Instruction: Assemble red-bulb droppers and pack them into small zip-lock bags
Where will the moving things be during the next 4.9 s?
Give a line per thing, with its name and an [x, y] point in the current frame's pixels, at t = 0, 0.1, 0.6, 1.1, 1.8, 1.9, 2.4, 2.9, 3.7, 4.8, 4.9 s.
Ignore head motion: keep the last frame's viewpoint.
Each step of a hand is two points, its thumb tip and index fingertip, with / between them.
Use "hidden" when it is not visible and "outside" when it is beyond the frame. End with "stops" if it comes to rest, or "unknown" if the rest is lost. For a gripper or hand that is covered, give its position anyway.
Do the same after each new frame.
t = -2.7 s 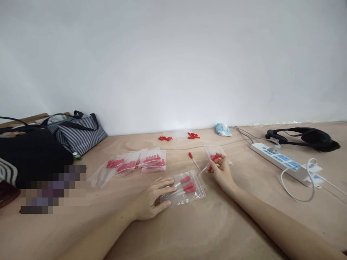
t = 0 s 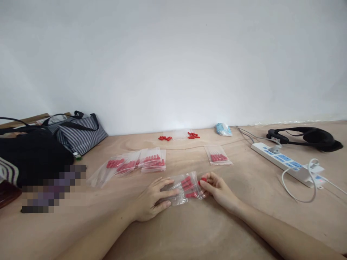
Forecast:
red-bulb dropper: [196, 182] [188, 188] hidden hidden hidden hidden hidden hidden hidden hidden hidden
small zip-lock bag of red droppers: [182, 188] [182, 188] [181, 189] [191, 192] [184, 161] stops
left hand: [169, 203]/[180, 193] [168, 203]/[180, 192] [167, 201]/[180, 192] [172, 189]/[185, 186] [179, 178]/[180, 169] [178, 174]/[181, 170] [176, 171]/[179, 170] [174, 169]/[177, 169] [176, 168]/[179, 169] stops
right hand: [200, 179]/[203, 180] [197, 185]/[198, 187] [194, 191]/[197, 196] [207, 188]/[197, 184] [194, 167]/[194, 168] [194, 169]/[193, 170] [195, 167]/[194, 168] [196, 167]/[194, 168] [184, 167]/[184, 169] [194, 164]/[194, 166] [195, 163]/[196, 167]

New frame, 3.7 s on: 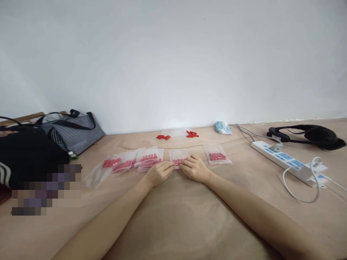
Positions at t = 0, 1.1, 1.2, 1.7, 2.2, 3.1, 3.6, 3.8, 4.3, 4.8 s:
small zip-lock bag of red droppers: [178, 159] [180, 159] [181, 159] [183, 153] stops
small zip-lock bag of red droppers: [216, 154] [216, 154] [216, 154] [215, 154] [194, 184] [177, 173] [176, 174] [175, 175] [176, 174] [176, 172]
left hand: [173, 168]/[176, 168] [174, 169]/[177, 170] [174, 169]/[176, 170] [177, 162]/[181, 160] [181, 202]/[186, 187] [168, 182]/[171, 185] [165, 183]/[167, 185] [165, 182]/[167, 184] [166, 184]/[169, 187] [172, 183]/[176, 182]
right hand: [181, 167]/[182, 169] [192, 164]/[192, 166] [193, 163]/[194, 166] [217, 164]/[214, 156] [203, 194]/[194, 191] [191, 185]/[184, 177] [193, 184]/[187, 181] [191, 187]/[187, 183] [193, 181]/[190, 183] [187, 180]/[187, 183]

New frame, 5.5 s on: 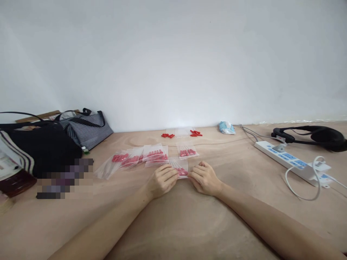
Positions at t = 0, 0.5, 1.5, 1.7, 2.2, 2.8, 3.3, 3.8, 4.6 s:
small zip-lock bag of red droppers: [180, 168] [182, 169] [200, 147] stops
small zip-lock bag of red droppers: [154, 152] [154, 152] [153, 148] [165, 146] [183, 165] stops
left hand: [177, 178]/[181, 179] [174, 180]/[175, 182] [150, 148]/[152, 148] [161, 150]/[163, 148] [178, 175]/[181, 174] [176, 175]/[179, 175] [182, 174]/[184, 175] [177, 173]/[181, 173] [177, 172]/[181, 172]
right hand: [190, 177]/[189, 179] [195, 179]/[196, 183] [208, 154]/[210, 153] [204, 161]/[204, 154] [195, 173]/[191, 174] [191, 172]/[192, 173] [187, 174]/[187, 175] [191, 171]/[187, 171] [190, 170]/[190, 172]

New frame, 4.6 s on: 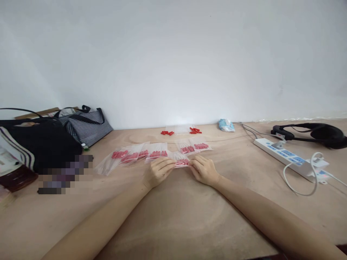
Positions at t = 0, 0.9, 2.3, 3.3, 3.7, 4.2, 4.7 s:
small zip-lock bag of red droppers: [180, 160] [180, 161] [187, 145] stops
small zip-lock bag of red droppers: [158, 150] [158, 150] [177, 163] [176, 166] [176, 165] [176, 164] [176, 167]
left hand: [176, 168]/[180, 168] [173, 170]/[176, 171] [172, 170]/[176, 169] [166, 177]/[170, 179] [176, 176]/[179, 177] [177, 175]/[179, 177] [166, 176]/[168, 174]
right hand: [189, 166]/[189, 168] [189, 165]/[190, 167] [191, 174]/[188, 166] [190, 174]/[190, 176] [184, 174]/[186, 175] [182, 174]/[182, 176] [189, 174]/[187, 177]

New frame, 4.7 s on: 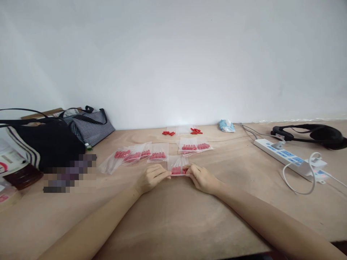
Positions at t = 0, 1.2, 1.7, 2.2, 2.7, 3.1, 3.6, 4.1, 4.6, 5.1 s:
small zip-lock bag of red droppers: [178, 166] [191, 146] stops
small zip-lock bag of red droppers: [158, 152] [177, 166] [176, 164] [176, 164] [175, 162] [174, 163] [171, 160] [170, 146] stops
small zip-lock bag of red droppers: [133, 155] [133, 155] [133, 155] [133, 155] [133, 155] [133, 155] [133, 155] [133, 154] [145, 157] [180, 165]
left hand: [168, 175]/[170, 173] [170, 178]/[174, 174] [166, 176]/[171, 175] [165, 174]/[169, 174] [177, 172]/[180, 173] [167, 173]/[168, 174] [166, 169]/[171, 167] [157, 159]/[157, 149] [147, 165]/[153, 161] [185, 176]/[188, 173]
right hand: [190, 174]/[188, 177] [190, 180]/[188, 173] [188, 171]/[187, 172] [189, 169]/[188, 172] [181, 171]/[181, 172] [182, 170]/[183, 173] [182, 174]/[179, 171] [192, 170]/[189, 171] [191, 171]/[188, 171] [190, 173]/[188, 173]

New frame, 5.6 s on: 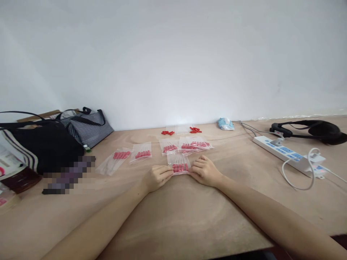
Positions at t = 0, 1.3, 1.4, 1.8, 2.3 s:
left hand: [172, 175]/[174, 175] [171, 173]/[173, 174] [172, 173]/[174, 173] [179, 171]/[181, 173] [169, 175]/[166, 178]
right hand: [189, 172]/[192, 173] [187, 171]/[188, 174] [186, 171]/[187, 173] [183, 171]/[184, 173] [185, 171]/[187, 174]

